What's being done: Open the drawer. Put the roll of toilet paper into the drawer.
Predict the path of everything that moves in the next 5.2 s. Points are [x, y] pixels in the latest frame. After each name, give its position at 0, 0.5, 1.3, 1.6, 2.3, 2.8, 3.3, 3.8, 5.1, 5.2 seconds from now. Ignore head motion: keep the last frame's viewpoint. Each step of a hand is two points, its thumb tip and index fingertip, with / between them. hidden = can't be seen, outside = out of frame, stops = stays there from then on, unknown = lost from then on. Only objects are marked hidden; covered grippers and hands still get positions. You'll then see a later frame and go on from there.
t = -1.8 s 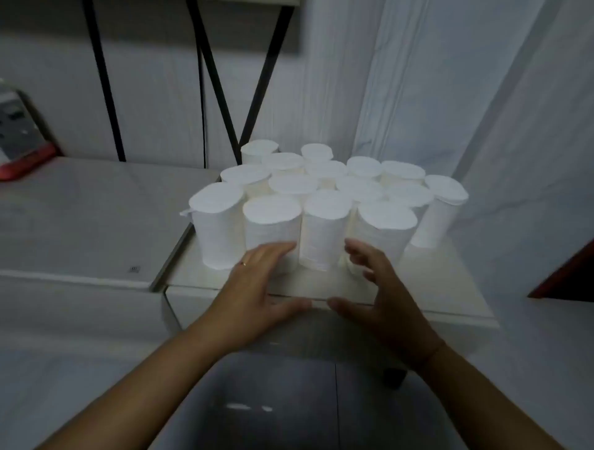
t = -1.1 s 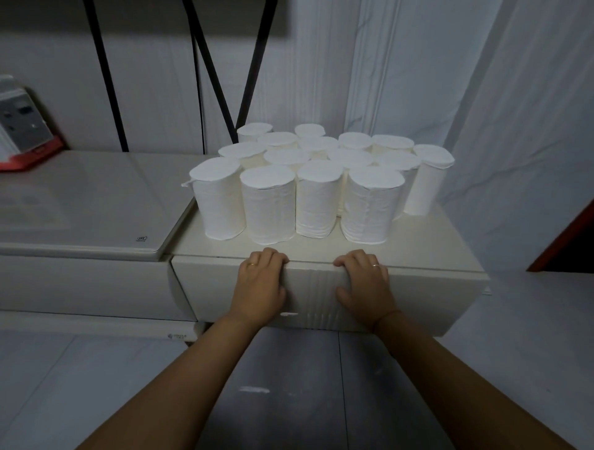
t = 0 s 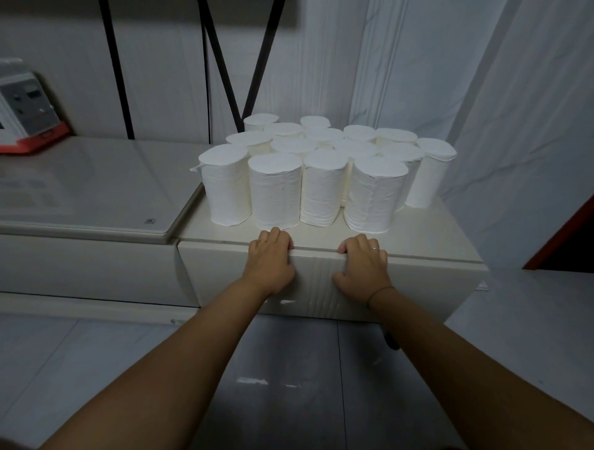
wooden drawer with grey front: [320, 283] [323, 288] [326, 337] [327, 353] stops
white toilet paper roll: [276, 191] [276, 191] [276, 191] [276, 191] [276, 191] [276, 191] [274, 192] [239, 272] [221, 284] [221, 283]
left hand: [283, 261]/[289, 247] [313, 264]/[292, 251] [309, 393]/[291, 353] [309, 423]/[291, 381] [305, 381]/[286, 383] [229, 276]/[231, 285] [223, 260]/[227, 261] [220, 293]/[201, 244] [240, 310]/[232, 259] [240, 309]/[232, 259]
right hand: [339, 273]/[341, 254] [319, 271]/[340, 256] [326, 385]/[337, 358] [328, 422]/[337, 384] [321, 351]/[327, 341] [268, 197]/[276, 150] [263, 203]/[267, 151] [228, 284]/[238, 231] [231, 193]/[230, 158] [227, 188]/[226, 133]

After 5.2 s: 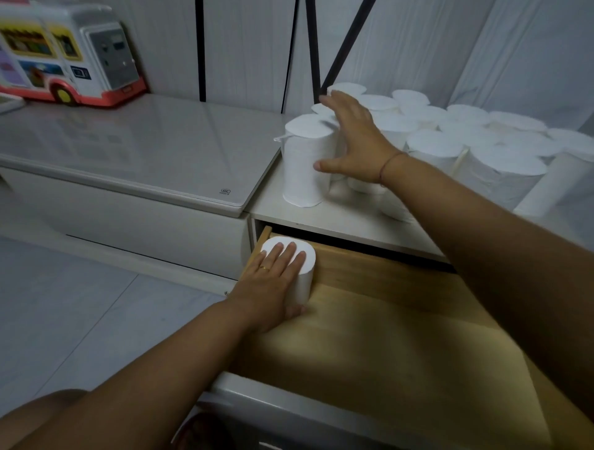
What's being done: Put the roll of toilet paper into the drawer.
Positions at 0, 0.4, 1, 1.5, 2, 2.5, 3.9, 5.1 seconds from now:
white toilet paper roll: [307, 161] [306, 161] [317, 175] [349, 264] [341, 284] [342, 281] [366, 281] [366, 281]
white toilet paper roll: [427, 162] [427, 162] [427, 162] [427, 162] [427, 162] [427, 162] [419, 180] [414, 293]
left hand: [309, 301]/[304, 245] [309, 298]/[305, 244] [309, 298]/[305, 244] [313, 306]/[304, 244] [317, 312]/[317, 247] [326, 310]/[336, 250] [350, 279]/[347, 238] [352, 293]/[368, 249]
right hand: [314, 165]/[322, 100] [303, 171]/[302, 112] [333, 190]/[308, 131] [348, 272]/[364, 224] [335, 293]/[354, 252] [339, 300]/[351, 251] [428, 191]/[414, 129] [404, 306]/[410, 248]

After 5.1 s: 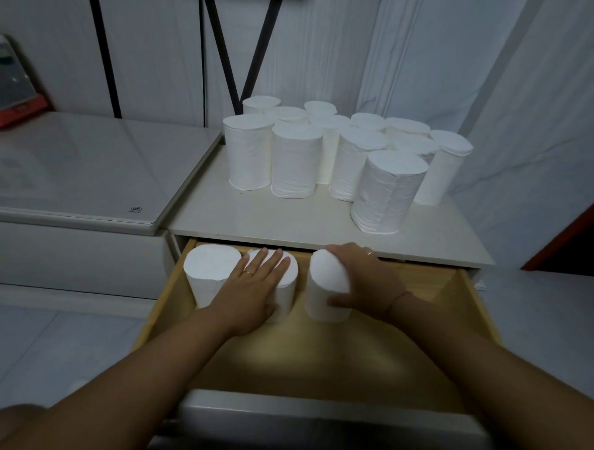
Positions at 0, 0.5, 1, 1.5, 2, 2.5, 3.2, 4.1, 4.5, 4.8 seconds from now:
white toilet paper roll: [387, 192] [387, 192] [387, 192] [387, 192] [384, 193] [392, 200] [371, 292] [367, 291] [373, 293] [373, 293]
left hand: [279, 295]/[288, 251] [287, 307]/[302, 262] [301, 310]/[318, 265] [306, 308]/[322, 266] [325, 312]/[324, 263] [327, 310]/[325, 263] [329, 313]/[326, 264] [364, 321]/[365, 276] [373, 321]/[368, 275] [373, 322]/[370, 272]
right hand: [322, 300]/[324, 246] [322, 301]/[339, 257] [321, 302]/[332, 262] [334, 277]/[339, 254] [382, 196]/[402, 166] [387, 211]/[404, 161] [374, 308]/[377, 258] [368, 303]/[385, 276] [388, 245]/[400, 230] [403, 180]/[423, 137]

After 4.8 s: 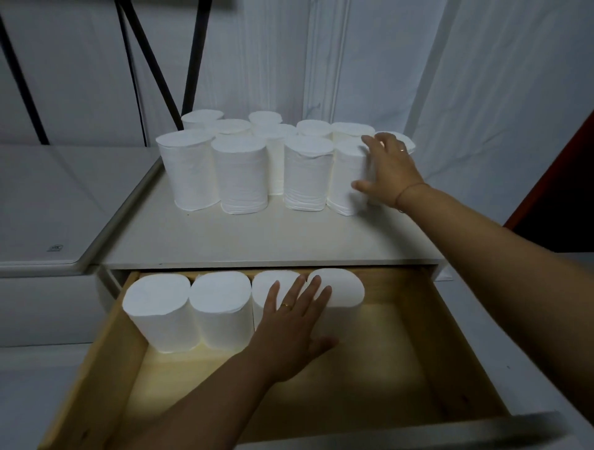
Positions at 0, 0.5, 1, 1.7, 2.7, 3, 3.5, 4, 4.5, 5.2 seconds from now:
white toilet paper roll: [351, 176] [355, 180] [382, 226] [386, 297] [379, 306] [378, 302] [379, 311] stops
white toilet paper roll: [307, 174] [307, 174] [307, 174] [307, 174] [307, 174] [307, 174] [307, 174] [303, 173] [301, 179] [193, 315]
left hand: [335, 336]/[328, 283] [333, 334]/[329, 283] [331, 334]/[326, 283] [335, 337]/[327, 285] [328, 325]/[317, 277] [325, 322]/[316, 276] [317, 309]/[306, 267] [315, 310]/[304, 268] [306, 314]/[295, 271] [164, 342]/[162, 291]
right hand: [352, 184]/[366, 139] [356, 192]/[369, 149] [381, 231]/[387, 186] [383, 310]/[385, 258] [377, 312]/[379, 276] [393, 316]/[388, 284] [323, 205]/[344, 169] [293, 176]/[309, 143] [292, 192]/[310, 148] [178, 329]/[193, 258]

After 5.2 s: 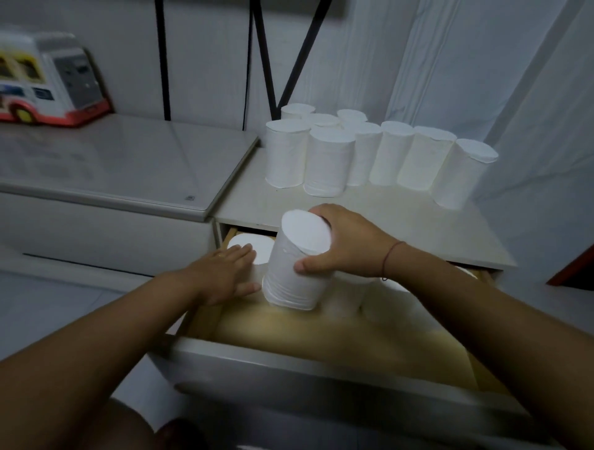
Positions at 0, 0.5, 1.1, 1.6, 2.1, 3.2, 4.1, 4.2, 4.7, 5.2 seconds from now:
white toilet paper roll: [297, 260] [245, 298] [246, 298] [239, 293] stops
white toilet paper roll: [328, 162] [328, 162] [328, 162] [328, 162] [328, 162] [319, 204] [287, 308] [288, 309] [292, 307] [295, 308]
left hand: [259, 283]/[257, 246] [235, 269]/[246, 244] [244, 272]/[249, 245] [265, 278]/[267, 246] [273, 271]/[272, 239] [273, 272]/[272, 240] [264, 274]/[271, 247] [269, 280]/[271, 248] [290, 291]/[292, 254] [308, 284]/[309, 250]
right hand: [292, 264]/[301, 217] [245, 312]/[256, 260] [247, 310]/[265, 281] [268, 282]/[272, 283] [319, 164]/[336, 131] [313, 197]/[328, 164] [274, 316]/[294, 269] [276, 319]/[294, 270] [297, 315]/[309, 276] [300, 211]/[313, 172]

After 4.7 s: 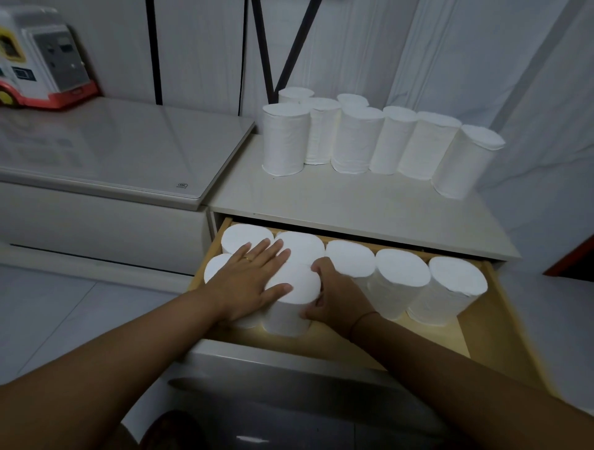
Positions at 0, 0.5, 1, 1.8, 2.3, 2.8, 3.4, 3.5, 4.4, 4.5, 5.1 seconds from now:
white toilet paper roll: [285, 139] [285, 139] [283, 139] [302, 150] [352, 235] [366, 278] [339, 305] [338, 304] [345, 306] stops
left hand: [288, 283]/[290, 245] [307, 276]/[308, 240] [308, 266]/[310, 234] [305, 263]/[308, 231] [307, 274]/[310, 240] [312, 278]/[317, 245] [322, 284]/[326, 249] [326, 289]/[330, 253] [342, 274]/[344, 242] stops
right hand: [295, 307]/[308, 268] [300, 200]/[313, 159] [274, 141]/[285, 90] [296, 149]/[313, 118] [351, 230]/[362, 189] [365, 282]/[377, 237] [332, 316]/[347, 269] [331, 314]/[346, 268] [367, 192]/[381, 157] [363, 171]/[383, 131] [350, 137]/[371, 118]

